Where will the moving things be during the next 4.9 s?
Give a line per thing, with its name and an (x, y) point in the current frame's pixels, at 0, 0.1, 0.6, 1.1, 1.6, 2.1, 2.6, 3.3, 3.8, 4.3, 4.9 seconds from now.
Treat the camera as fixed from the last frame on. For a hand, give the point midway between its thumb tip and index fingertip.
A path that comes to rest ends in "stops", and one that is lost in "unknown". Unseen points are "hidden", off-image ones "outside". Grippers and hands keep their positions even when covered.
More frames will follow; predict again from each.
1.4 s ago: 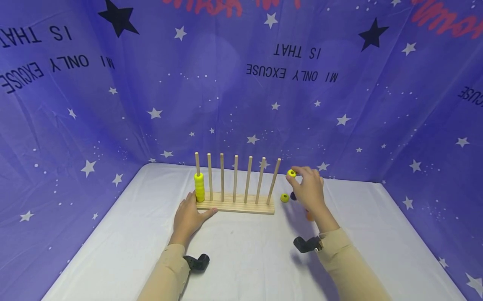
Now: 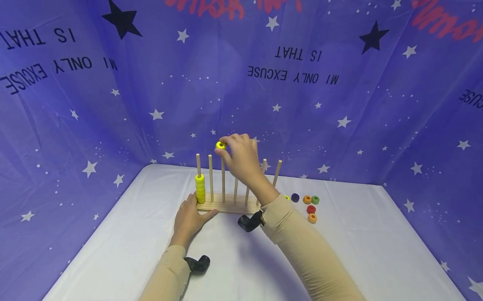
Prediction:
yellow bead: (220, 145) (214, 147) (197, 150) (197, 155) (198, 156) (199, 173) stops
right hand: (215, 146) (209, 147) (191, 150) (192, 155) (193, 156) (196, 155) (211, 146) (289, 155) (288, 184) (284, 197) (283, 198)

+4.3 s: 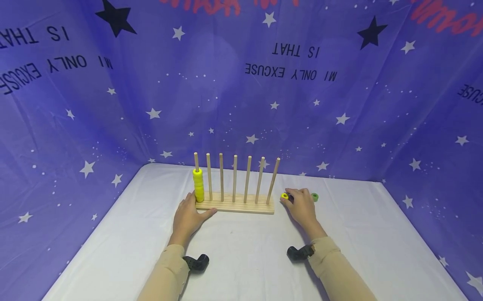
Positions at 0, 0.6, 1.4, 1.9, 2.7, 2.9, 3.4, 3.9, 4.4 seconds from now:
yellow bead: (285, 196) (285, 196) (291, 173) (291, 156) (262, 144) (247, 145) (210, 147) (195, 151) (194, 153)
right hand: (283, 195) (282, 196) (288, 173) (288, 155) (257, 144) (242, 144) (205, 148) (190, 151) (189, 153)

